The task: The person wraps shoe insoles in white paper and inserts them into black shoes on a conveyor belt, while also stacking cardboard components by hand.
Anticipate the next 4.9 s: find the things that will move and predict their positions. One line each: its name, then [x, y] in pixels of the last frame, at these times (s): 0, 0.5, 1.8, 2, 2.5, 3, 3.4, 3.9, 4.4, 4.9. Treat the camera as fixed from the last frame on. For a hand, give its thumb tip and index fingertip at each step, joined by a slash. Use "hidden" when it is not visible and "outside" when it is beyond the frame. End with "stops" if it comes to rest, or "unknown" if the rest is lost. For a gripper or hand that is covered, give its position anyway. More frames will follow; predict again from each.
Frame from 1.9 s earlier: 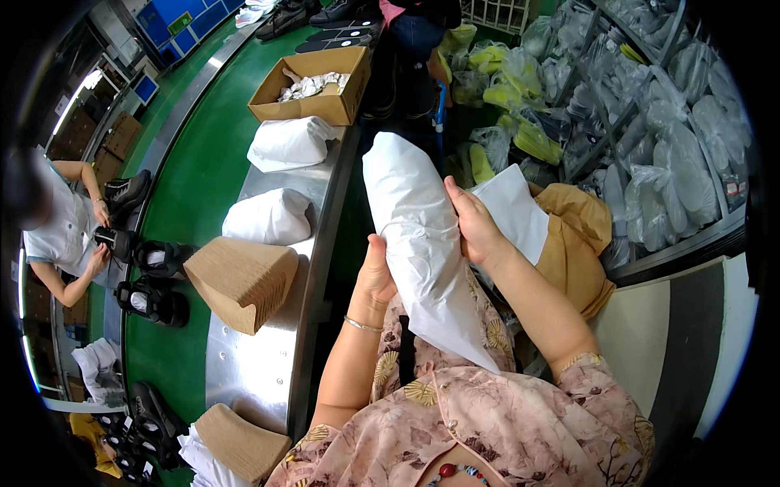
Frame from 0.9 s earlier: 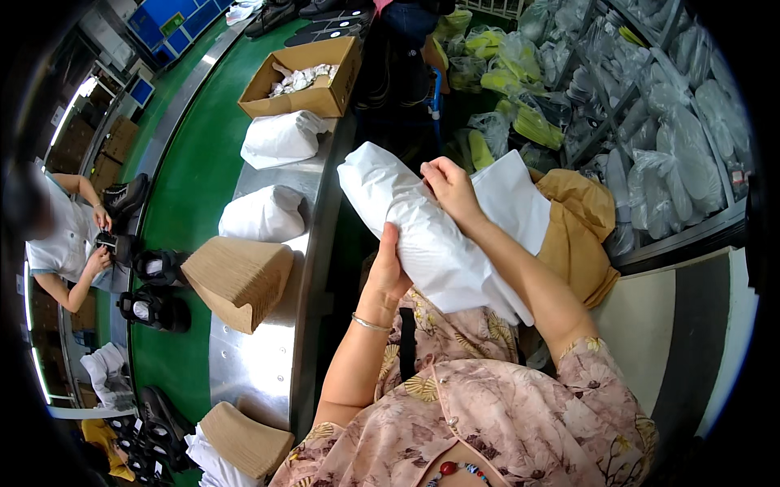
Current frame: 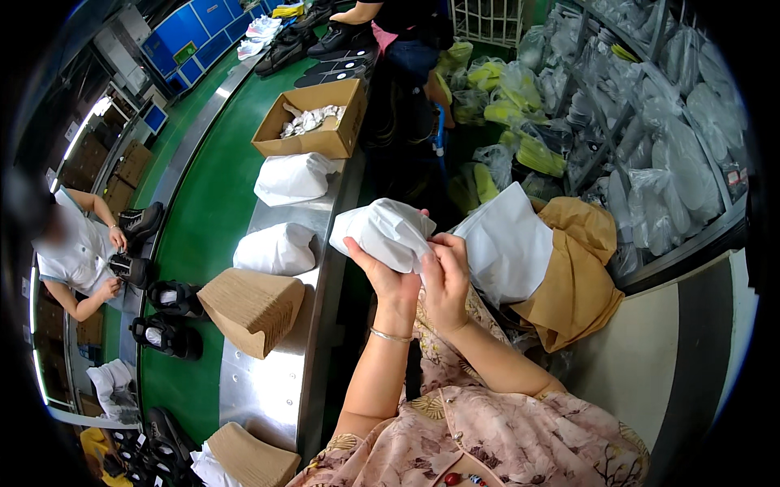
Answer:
white paper-wrapped shoe insert: [384, 234] [376, 229] [323, 145] [306, 166] [299, 171] [305, 180] [289, 174] stops
stack of brown cardboard inserts: hidden hidden hidden hidden hidden hidden hidden hidden [530, 364] [512, 372]
left hand: [347, 238]/[397, 207] [340, 238]/[397, 205] [279, 131]/[235, 136] [259, 138]/[252, 154] [264, 152]/[269, 166] [273, 159]/[270, 173] [181, 146]/[174, 148] [290, 272]/[299, 263] [455, 276]/[455, 282] [514, 326]/[513, 317]
right hand: [426, 253]/[429, 249] [425, 240]/[427, 226] [361, 181]/[389, 126] [332, 191]/[343, 133] [312, 185]/[327, 144] [317, 199]/[331, 157] [321, 215]/[321, 196] [431, 218]/[430, 214] [527, 399]/[526, 399] [506, 369]/[515, 362]

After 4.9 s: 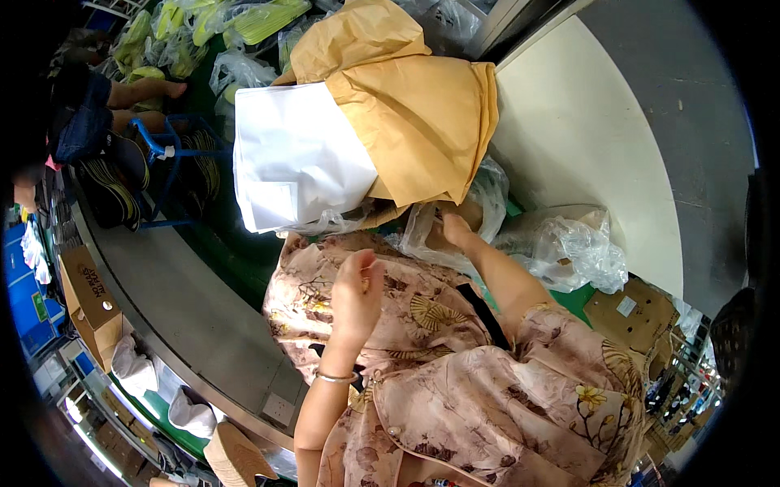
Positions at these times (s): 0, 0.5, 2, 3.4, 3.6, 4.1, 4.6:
stack of brown cardboard inserts: [448, 231] [452, 235] outside outside outside outside outside
left hand: [380, 267]/[370, 256] [429, 260]/[422, 249] outside [313, 486]/outside outside [279, 477]/outside [278, 481]/outside
right hand: [442, 230]/[444, 213] [453, 231]/[449, 224] outside [283, 474]/outside [271, 484]/[272, 478] [266, 481]/[271, 478] [255, 483]/[263, 480]

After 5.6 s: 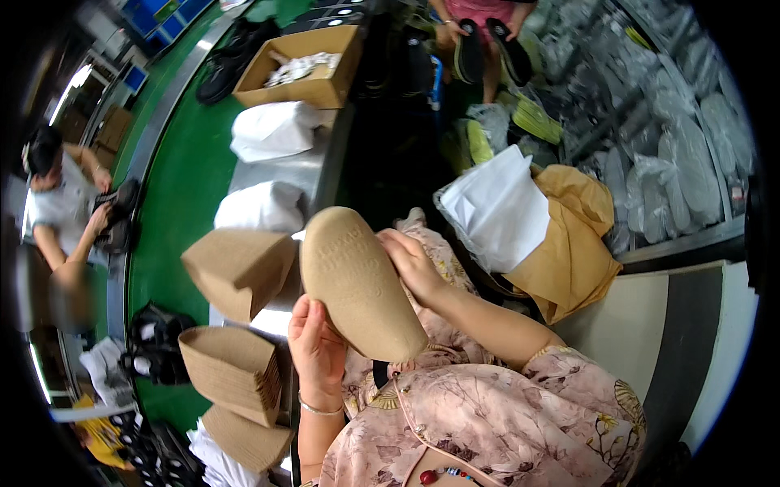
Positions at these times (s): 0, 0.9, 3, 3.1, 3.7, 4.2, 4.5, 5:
single brown cardboard insert: [357, 286] [415, 223] hidden hidden hidden hidden hidden hidden
white wrapping paper sheet: [497, 209] [497, 205] [466, 277] [466, 277] [451, 286] [458, 291] [462, 295] [455, 291]
left hand: [312, 306]/[321, 294] [393, 229]/[396, 229] [430, 247]/[420, 253] [430, 247]/[419, 253] [389, 248]/[382, 240] [459, 276]/[459, 247] [465, 286]/[455, 230] [446, 287]/[418, 268]
right hand: [382, 238]/[368, 243] [507, 199]/[514, 196] [480, 306]/[468, 292] [478, 286]/[466, 271] [453, 283]/[456, 243] [459, 268]/[460, 245] [472, 273]/[480, 254] [454, 264]/[456, 240]

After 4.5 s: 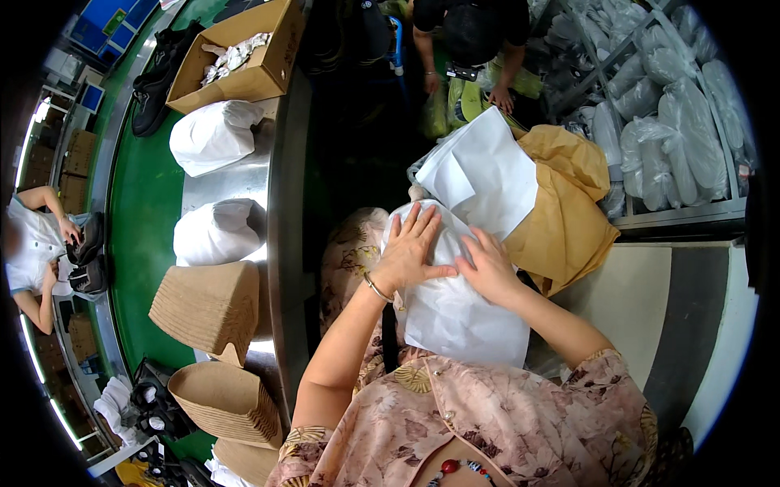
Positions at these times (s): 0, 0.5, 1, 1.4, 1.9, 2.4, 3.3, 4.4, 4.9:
white wrapping paper sheet: [451, 287] [444, 282] [437, 258] [368, 252] [308, 261] [252, 194] [285, 102] [145, 57] [119, 129]
left hand: [453, 275]/[434, 213] [433, 277]/[399, 260] [422, 241]/[407, 224] [260, 266]/[297, 158] [244, 256]/[292, 198] [188, 198]/[258, 140] [223, 115]/[265, 77] [127, 75]/[150, 60] [105, 139]/[121, 135]
right hand: [460, 259]/[465, 235] [438, 250]/[437, 220] [463, 199]/[441, 187] [397, 97]/[346, 103] [423, 202]/[366, 124] [375, 197]/[400, 81] [381, 89]/[391, 71] [182, 17]/[190, 10] [126, 67]/[150, 31]

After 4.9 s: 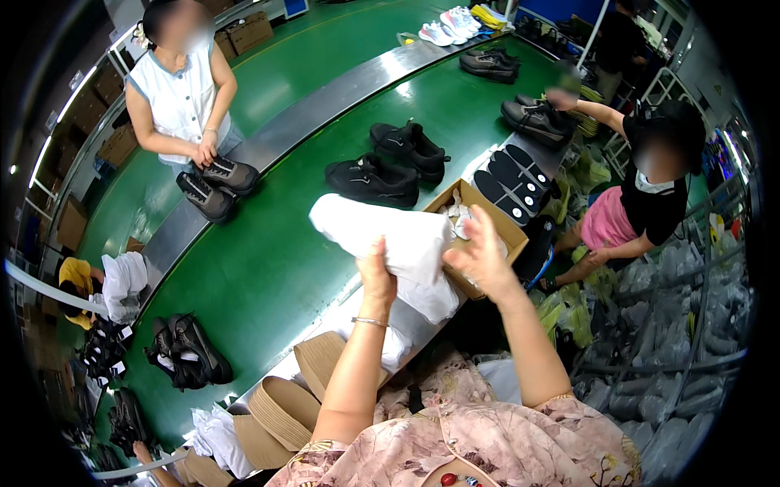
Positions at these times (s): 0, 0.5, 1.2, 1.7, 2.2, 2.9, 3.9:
white wrapping paper sheet: [388, 235] [427, 216] [410, 169] [381, 174] [381, 180] [375, 183] [392, 178]
black shoe: [372, 183] [372, 183] [355, 179] [356, 174] [361, 169] [357, 171] [368, 166]
left hand: [378, 240]/[378, 226] [384, 221]/[349, 218] [371, 174]/[358, 179] [368, 175]/[364, 169] [373, 170]/[370, 166] [370, 172]/[366, 170] [382, 185]/[374, 173]
right hand: [449, 252]/[470, 212] [448, 251]/[469, 216] [432, 188]/[428, 160] [395, 192]/[389, 167] [389, 197]/[389, 179] [381, 195]/[383, 184] [392, 189]/[398, 179]

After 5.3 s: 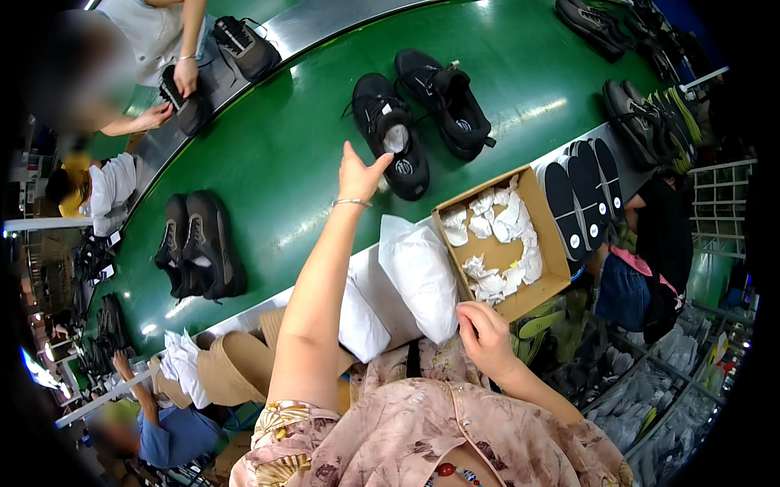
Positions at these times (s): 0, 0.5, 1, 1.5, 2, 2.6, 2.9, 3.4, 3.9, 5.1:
white paper-wrapped shoe insert: [420, 275] [421, 269] [423, 271] [405, 295] [433, 214] [486, 147] [443, 113] [430, 113] [424, 120] [417, 119]
black shoe: [444, 102] [444, 102] [444, 102] [444, 102] [444, 102] [422, 98] [419, 98] [412, 99] [410, 100] [399, 104]
left hand: [385, 158]/[344, 142] [401, 276]/[379, 266] [406, 280]/[417, 284] [380, 287]/[397, 265] [406, 181]/[423, 186] [438, 112]/[408, 74] [419, 106]/[418, 85] [426, 94]/[418, 91] [423, 101]/[413, 94] [410, 98]/[403, 92]
right hand: [466, 317]/[464, 310] [428, 332]/[452, 300] [434, 325]/[459, 299] [433, 357]/[458, 316] [449, 264]/[483, 228] [494, 169]/[520, 153] [445, 131]/[461, 114] [429, 132]/[444, 117] [427, 130]/[437, 126] [419, 124]/[428, 114]

